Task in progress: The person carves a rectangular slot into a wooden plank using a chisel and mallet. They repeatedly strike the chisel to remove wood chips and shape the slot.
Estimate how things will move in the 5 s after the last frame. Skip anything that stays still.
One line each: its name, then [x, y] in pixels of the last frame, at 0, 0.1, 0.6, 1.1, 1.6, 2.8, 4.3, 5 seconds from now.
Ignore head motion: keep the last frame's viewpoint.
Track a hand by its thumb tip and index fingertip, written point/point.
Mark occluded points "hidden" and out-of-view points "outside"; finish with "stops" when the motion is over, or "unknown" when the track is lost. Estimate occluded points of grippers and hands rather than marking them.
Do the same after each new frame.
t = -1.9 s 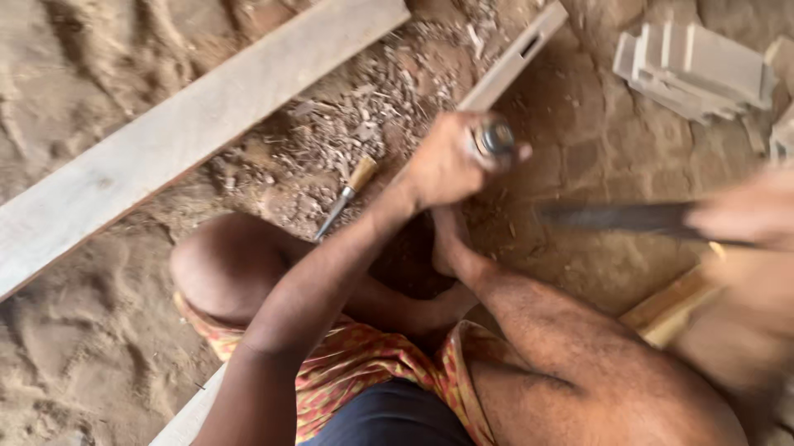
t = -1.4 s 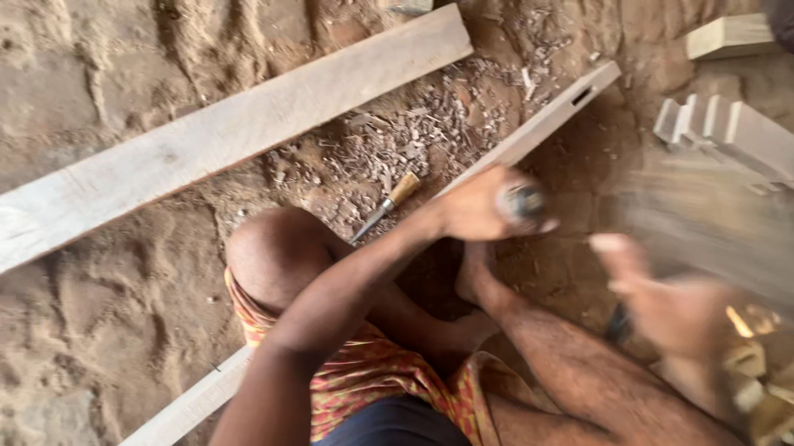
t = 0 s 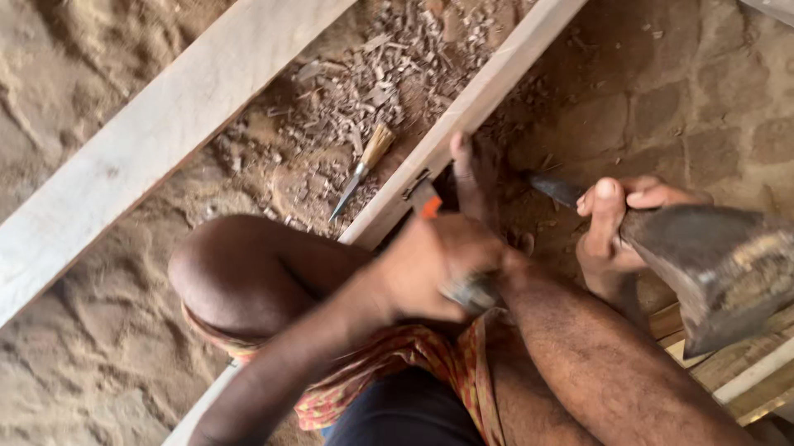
wide chisel with orange neck and black-capped handle: [447, 248] [432, 146] [432, 178] [471, 161] [494, 163] [539, 165] [428, 194] [451, 128]
iron-headed adze with dark handle, used as mallet: [651, 235] [659, 240] [691, 254] [725, 262] [710, 245] outside [704, 234] [742, 245]
left hand: [492, 252]/[502, 238] [490, 216]/[496, 205] [481, 204]/[452, 192] [513, 182]/[498, 164] [536, 197]/[535, 150] [561, 191]/[577, 159] [482, 183]/[472, 151] [502, 145]/[476, 146]
right hand: [616, 185]/[649, 198] [628, 188]/[661, 203] [670, 209]/[713, 223] [703, 205]/[735, 215] [678, 196]/[706, 193] [485, 215]/[482, 204] [472, 218]/[468, 199] [478, 229]/[473, 202]

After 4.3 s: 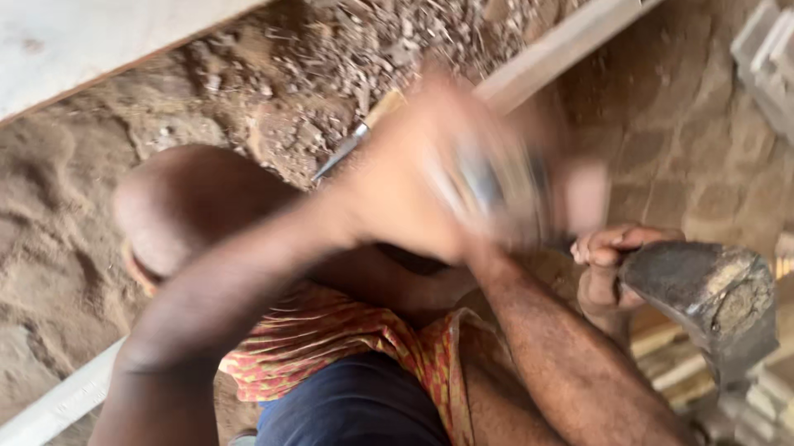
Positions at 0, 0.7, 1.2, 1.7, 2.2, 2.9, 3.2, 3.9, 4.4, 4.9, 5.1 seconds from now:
wide chisel with orange neck and black-capped handle: [478, 186] [485, 107] [500, 131] [528, 200] [528, 191] [576, 135] [504, 209] [507, 207] [526, 117] hidden [313, 5]
iron-headed adze with dark handle, used as mallet: [651, 273] [680, 289] [680, 289] [720, 275] [739, 271] [638, 249] [647, 231] [636, 231] [630, 229] [641, 241] [633, 236]
left hand: [549, 191]/[542, 152] [580, 156]/[541, 146] [587, 175]/[552, 168] [542, 229]/[557, 203] [546, 217]/[566, 190] [590, 174]/[598, 128] [539, 207]/[546, 188] [554, 165]/[550, 148] [558, 157]/[532, 151] [522, 128]/[499, 10] outside
right hand: [448, 208]/[448, 188] [450, 220]/[452, 192] [448, 219]/[448, 200] [447, 216]/[449, 203] [441, 199]/[444, 192] [618, 217]/[617, 223] [623, 198]/[632, 201] [612, 196]/[621, 201] [619, 197]/[624, 200] stops

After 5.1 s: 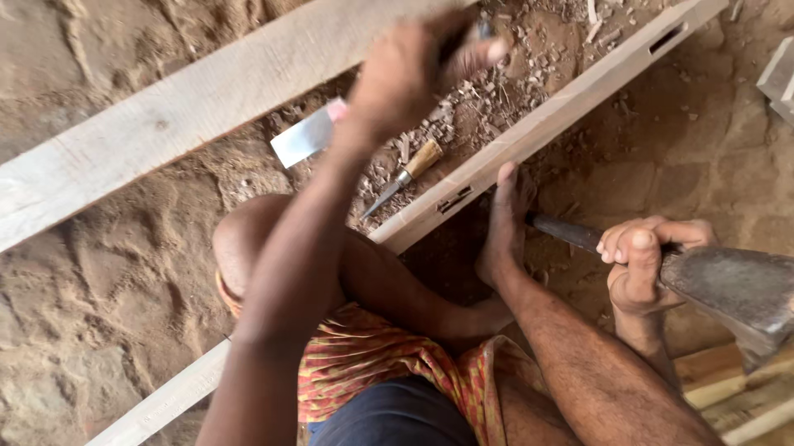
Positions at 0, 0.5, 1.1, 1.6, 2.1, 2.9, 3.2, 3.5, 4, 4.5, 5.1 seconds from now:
wide chisel with orange neck and black-capped handle: [372, 97] hidden hidden [356, 187] stops
narrow chisel with plain wooden handle: [404, 177] [404, 177] [429, 144] [496, 164] [429, 172] [497, 169] [477, 161] [464, 156] [444, 158] [463, 158] hidden
iron-headed adze with dark handle, used as mallet: [664, 266] [657, 262] [648, 271] [662, 280] [538, 224] [685, 287] [661, 282] [689, 292] [683, 285] [684, 287] [570, 260]
left hand: [483, 56]/[467, 48] [406, 142]/[395, 157] [455, 165]/[438, 138] [538, 201]/[524, 180] [457, 180]/[457, 158] [528, 192]/[510, 156] [539, 200]/[512, 160] [521, 173]/[500, 157] [494, 133]/[479, 136] [525, 169]/[499, 172] [513, 236]/[521, 205]
right hand: [645, 235]/[656, 236] [628, 234]/[642, 233] [613, 241]/[626, 239] [636, 258]/[657, 257] [459, 183]/[475, 183] [662, 261]/[680, 261] [624, 225]/[613, 226] [508, 194]/[513, 185] [516, 185]/[521, 176] [498, 190]/[508, 177] [493, 219]/[504, 199]

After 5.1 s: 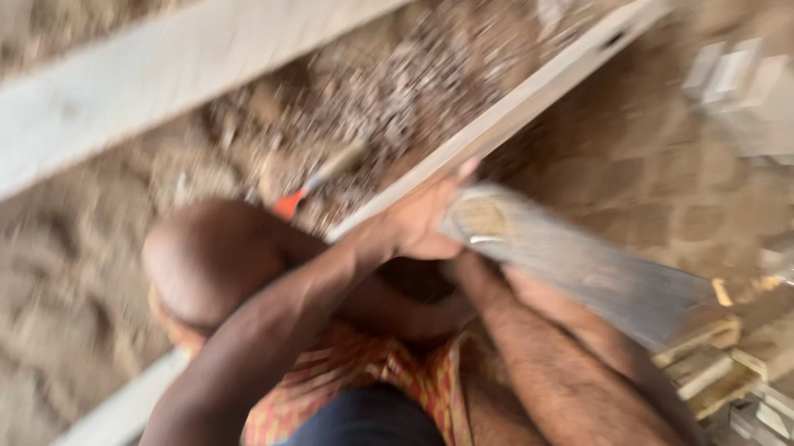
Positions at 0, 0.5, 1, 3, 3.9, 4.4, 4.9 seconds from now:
narrow chisel with plain wooden handle: hidden hidden hidden [398, 165] [368, 134] [345, 128] [350, 171]
iron-headed adze with dark handle, used as mallet: [533, 254] [511, 245] [598, 246] [577, 244] [551, 225] [581, 224] [576, 275]
left hand: [480, 232]/[487, 201] [458, 243]/[470, 225] [480, 201]/[464, 209] [406, 205]/[385, 168] [364, 158]/[365, 144] [369, 158]/[349, 152] [392, 205]/[387, 185]
right hand: [458, 214]/[468, 194] [553, 254]/[571, 234] [552, 212]/[570, 218] [513, 200]/[499, 162] [476, 190]/[468, 152] [469, 162]/[464, 155] [476, 170]/[466, 165]

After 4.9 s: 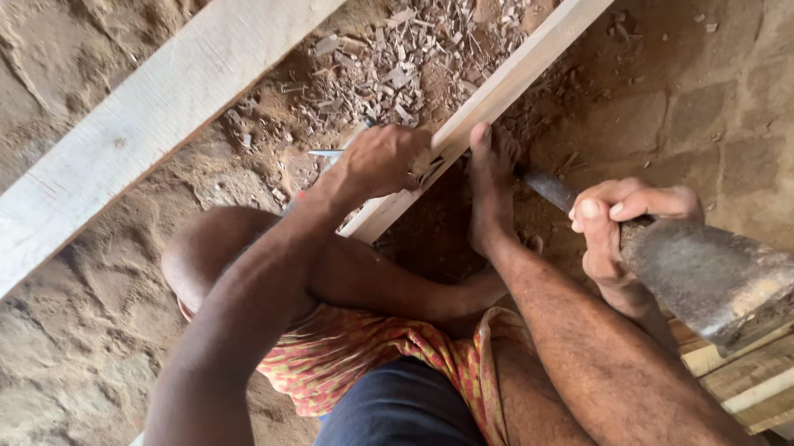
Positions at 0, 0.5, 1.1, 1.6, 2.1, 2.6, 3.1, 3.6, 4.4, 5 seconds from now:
narrow chisel with plain wooden handle: [370, 156] [393, 145] [410, 157] [406, 137] [375, 141] [419, 133] [525, 123] [530, 122] [532, 94] [548, 117]
iron-headed adze with dark handle, used as mallet: [630, 240] [615, 210] [615, 254] [642, 244] [616, 197] [627, 224] [682, 264] [704, 268] [707, 260] [738, 217]
left hand: [417, 184]/[409, 164] [415, 163]/[433, 157] [452, 157]/[461, 159] [456, 150]/[432, 138] [437, 136]/[422, 141] [447, 130]/[437, 132] [591, 150]/[560, 137] [589, 148]/[542, 138] [590, 115]/[556, 111] [574, 153]/[587, 105]
right hand: [495, 135]/[493, 129] [483, 129]/[482, 113] [481, 137]/[471, 141] [485, 135]/[477, 122] [489, 129]/[471, 125] [485, 139]/[470, 129] [486, 169]/[493, 155] [483, 205]/[483, 165] [485, 168]/[490, 147] [492, 153]/[485, 145]

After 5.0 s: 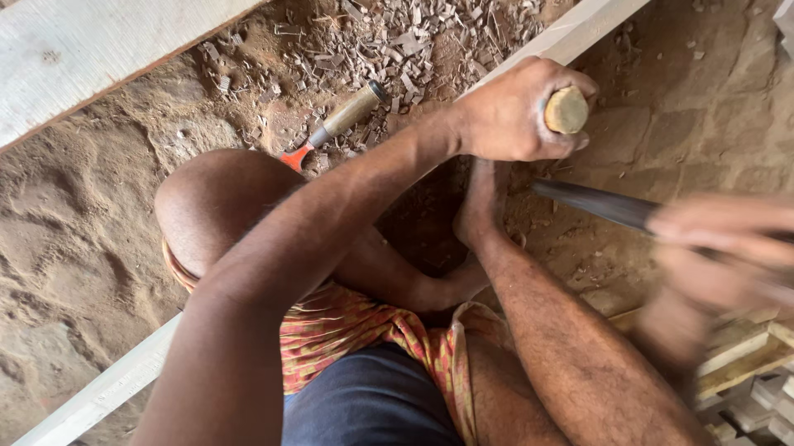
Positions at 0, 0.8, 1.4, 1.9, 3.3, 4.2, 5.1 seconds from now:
narrow chisel with plain wooden handle: [558, 113] [560, 127] [499, 135] [485, 134] [522, 99] [463, 152] [526, 74]
iron-headed adze with dark handle, used as mallet: [707, 233] [787, 203] outside [698, 257] [633, 196] [629, 196] [623, 220]
left hand: [578, 153]/[597, 108] [560, 144]/[580, 131] [506, 177]/[528, 154] [484, 126]/[499, 142] [541, 103]/[566, 93] [527, 112]/[532, 88] [526, 88]/[535, 73]
right hand: [492, 141]/[481, 132] [492, 146]/[485, 136] [486, 162]/[509, 132] [597, 202]/[597, 202] [587, 153]/[615, 141] [593, 167]/[616, 159] [593, 182]/[617, 177]

